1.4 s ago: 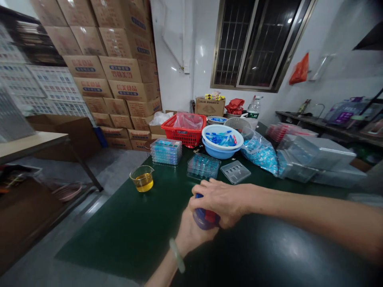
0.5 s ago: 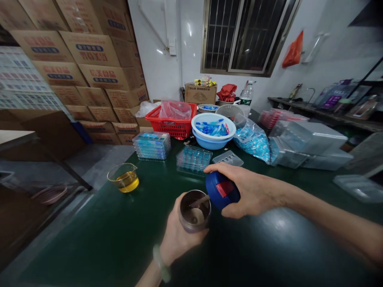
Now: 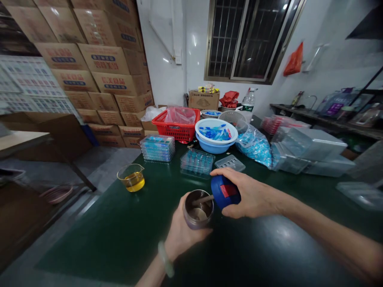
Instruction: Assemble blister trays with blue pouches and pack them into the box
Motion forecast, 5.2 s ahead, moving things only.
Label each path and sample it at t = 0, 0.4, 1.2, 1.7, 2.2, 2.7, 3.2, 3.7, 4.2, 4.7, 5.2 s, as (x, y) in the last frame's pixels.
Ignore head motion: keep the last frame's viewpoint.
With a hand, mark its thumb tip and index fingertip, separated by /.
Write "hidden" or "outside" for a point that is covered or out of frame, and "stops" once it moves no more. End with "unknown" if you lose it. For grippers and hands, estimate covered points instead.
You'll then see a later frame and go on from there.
blue thermos lid with straw: (225, 192) (237, 190) (245, 215) (249, 212) stops
small glass pitcher: (133, 179) (133, 179) (130, 181) (145, 180) (179, 185) (189, 188) (196, 193) (201, 195) (191, 191) (132, 165) (131, 169)
left hand: (209, 227)/(198, 193) (208, 237)/(188, 191) (142, 179)/(123, 170) (155, 186)/(147, 171) (182, 197)/(180, 169) (176, 194)/(191, 173) (179, 192)/(198, 176) (188, 188)/(203, 181) (188, 191)/(188, 173) (145, 164)/(129, 160) (141, 171)/(119, 168)
right hand: (228, 210)/(213, 171) (236, 210)/(226, 171) (244, 206)/(237, 197) (263, 208)/(247, 198) (263, 208)/(247, 198) (266, 209)/(248, 197) (267, 210)/(249, 197) (267, 211)/(250, 197) (268, 212)/(249, 197) (266, 211)/(249, 198) (265, 209)/(248, 198)

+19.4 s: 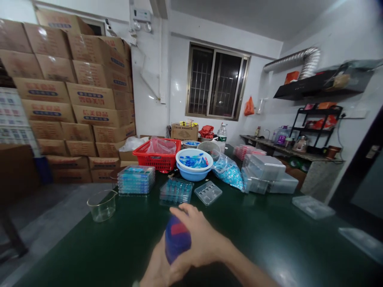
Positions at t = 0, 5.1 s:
blue steel thermos cup: (174, 250) (240, 164)
blue thermos lid with straw: (178, 233) (241, 157)
right hand: (175, 271)/(171, 212) (212, 200)/(211, 192)

